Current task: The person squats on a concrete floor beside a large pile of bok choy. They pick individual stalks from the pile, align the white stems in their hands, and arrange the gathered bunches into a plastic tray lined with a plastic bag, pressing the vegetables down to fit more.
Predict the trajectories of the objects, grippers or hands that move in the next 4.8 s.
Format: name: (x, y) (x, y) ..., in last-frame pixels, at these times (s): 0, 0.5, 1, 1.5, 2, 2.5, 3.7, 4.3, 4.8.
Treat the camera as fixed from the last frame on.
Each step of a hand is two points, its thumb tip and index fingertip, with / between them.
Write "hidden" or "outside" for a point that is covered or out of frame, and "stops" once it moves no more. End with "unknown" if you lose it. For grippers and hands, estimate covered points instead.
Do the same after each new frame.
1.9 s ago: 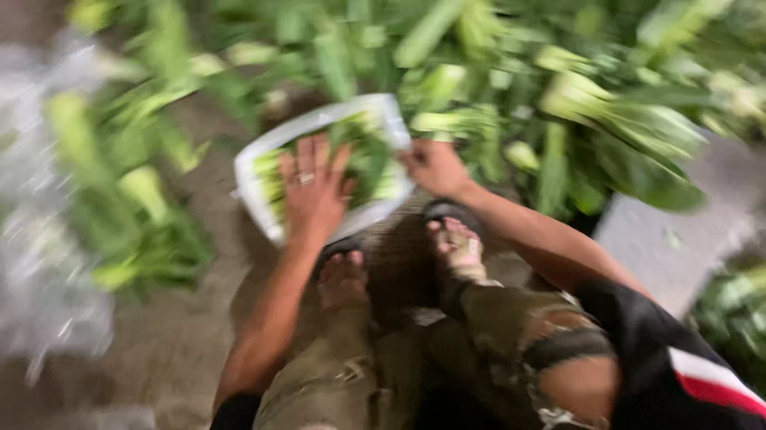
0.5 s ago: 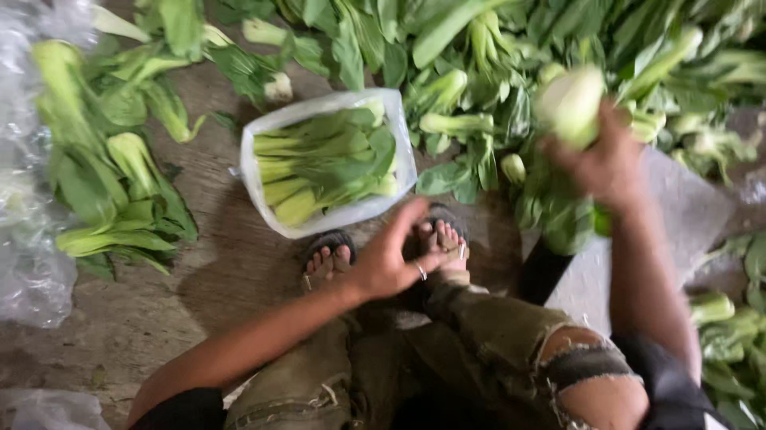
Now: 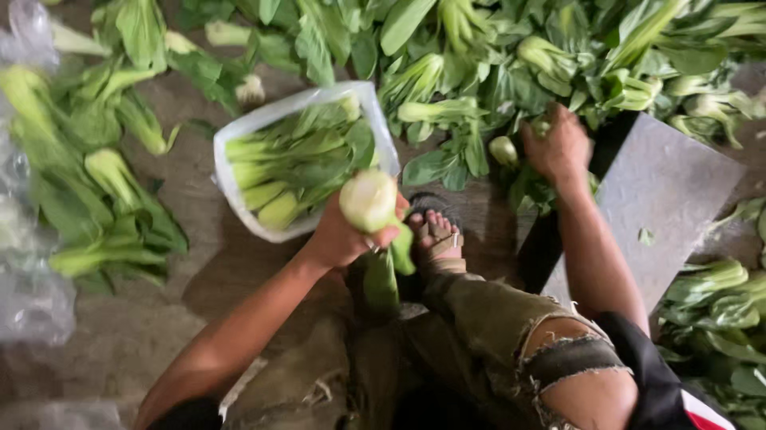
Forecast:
bunch of large bok choy: (373, 217) (392, 227) (398, 226) (407, 230) (389, 199) (392, 206) (432, 195) (455, 198) (329, 160)
left hand: (396, 232)/(393, 199) (408, 259)/(402, 197) (416, 243)/(409, 189) (420, 265)/(405, 167) (421, 252)/(364, 137) (437, 246)/(363, 148) (447, 254)/(411, 152) (465, 254)/(424, 159) (355, 174)/(362, 120)
right hand: (522, 125)/(545, 112) (555, 167)/(598, 130) (577, 163)/(578, 144) (464, 169)/(468, 130) (414, 197)/(391, 137) (408, 204)/(416, 126) (430, 191)/(439, 150) (377, 158)/(387, 122) (403, 165)/(406, 155)

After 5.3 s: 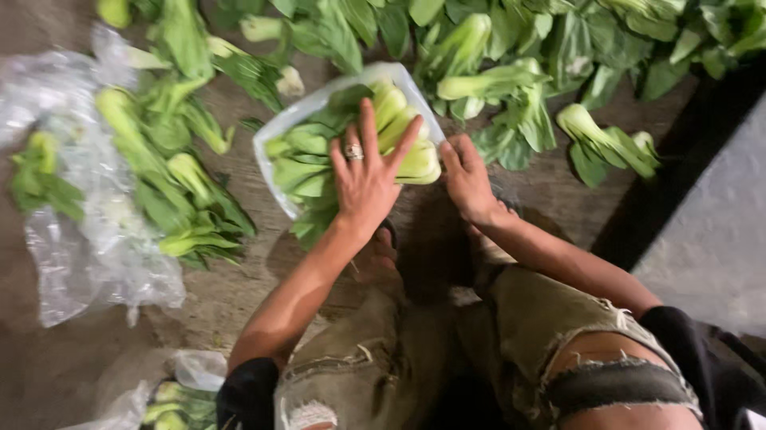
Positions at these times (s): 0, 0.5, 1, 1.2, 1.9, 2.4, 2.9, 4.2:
left hand: (391, 156)/(420, 116) (388, 152)/(420, 125) (415, 166)/(391, 147) (413, 167)/(389, 148) (413, 172)/(403, 150) (412, 133)/(401, 94) (410, 135)/(398, 94) (384, 151)/(370, 113)
right hand: (445, 146)/(443, 155) (448, 143)/(439, 138) (438, 136)/(446, 138) (435, 145)/(440, 138) (442, 136)/(445, 135) (396, 52)/(395, 52) (400, 62)/(398, 45) (432, 190)/(427, 182)

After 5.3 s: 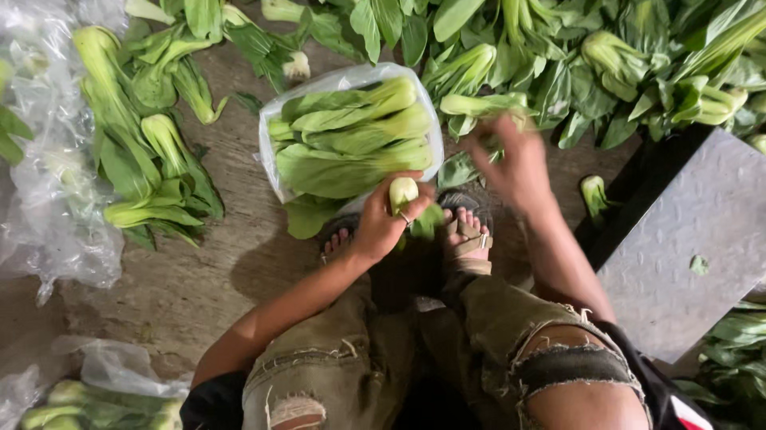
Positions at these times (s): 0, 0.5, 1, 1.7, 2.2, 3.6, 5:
white plastic bag lining a tray: (351, 137) (351, 137) (351, 137) (369, 121) (370, 129) (361, 138) (349, 141)
bunch of small bok choy: (409, 203) (427, 198) (403, 191) (356, 145) (335, 155) (310, 166) (295, 165)
left hand: (426, 200)/(423, 178) (438, 208)/(430, 161) (432, 207)/(425, 164) (290, 158)/(261, 151) (297, 172)/(284, 179) (278, 171)/(274, 172) (344, 180)/(347, 160)
right hand: (460, 158)/(465, 139) (455, 191)/(458, 177) (432, 207)/(424, 184) (369, 171)/(347, 127) (339, 176)/(314, 142) (315, 170)/(290, 142) (534, 137)/(534, 134)

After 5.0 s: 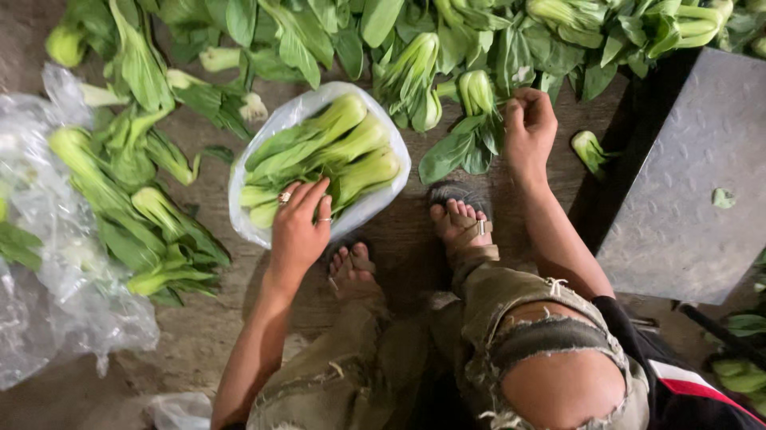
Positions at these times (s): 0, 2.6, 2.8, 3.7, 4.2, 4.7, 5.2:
bunch of mixed-size bok choy: (469, 119) (348, 218) (302, 217) (394, 186) (417, 167) (363, 189) (364, 179)
left hand: (328, 198)/(326, 179) (358, 205)/(345, 193) (323, 202)/(308, 189) (410, 206)/(367, 138) (418, 224)/(350, 122) (370, 177)/(352, 137) (361, 205)/(359, 140)
right hand: (511, 99)/(511, 96) outside (493, 22)/(455, 20) (495, 71)/(512, 17) (416, 175)/(402, 130) (451, 134)/(446, 102) (526, 54)/(545, 28)

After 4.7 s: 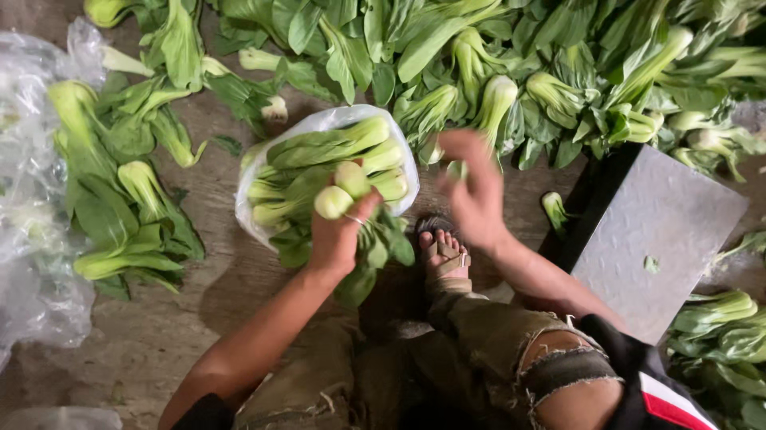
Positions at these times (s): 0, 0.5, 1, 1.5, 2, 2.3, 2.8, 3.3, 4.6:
bunch of mixed-size bok choy: (352, 213) (353, 204) (401, 197) (414, 183) (424, 190) (429, 193) (363, 215) (335, 194) (390, 190)
left hand: (377, 197)/(362, 161) (373, 216)/(379, 161) (405, 221)/(398, 157) (425, 206)/(402, 137) (446, 250)/(407, 130) (449, 259)/(400, 142) (402, 236)/(387, 180) (353, 217)/(347, 182) (410, 251)/(389, 147)
right hand: (448, 175)/(449, 148) (512, 127)/(530, 111) (445, 193)/(439, 156) (418, 202)/(437, 142) (406, 229)/(416, 157) (417, 227)/(404, 164) (398, 273)/(382, 180) outside (438, 179)/(426, 111)

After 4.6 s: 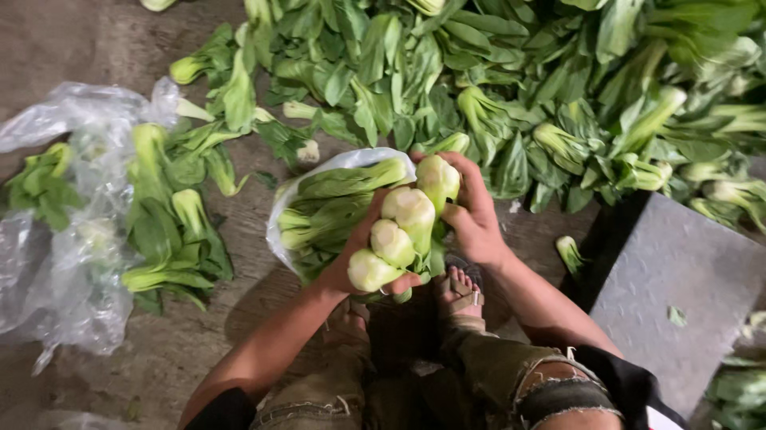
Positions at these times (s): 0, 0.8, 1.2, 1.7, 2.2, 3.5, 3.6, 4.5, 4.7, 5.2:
white plastic bag lining a tray: (339, 213) (339, 213) (339, 213) (339, 213) (339, 213) (339, 213) (339, 213) (339, 213) (372, 202) (361, 205)
bunch of mixed-size bok choy: (405, 225) (416, 239) (410, 210) hidden hidden (401, 192) (419, 189) (526, 198) (488, 188) (372, 178)
left hand: (421, 282)/(405, 187) (445, 287)/(396, 179) unknown
right hand: (448, 217)/(438, 158) (449, 247)/(436, 161) (439, 264)/(420, 174) unknown

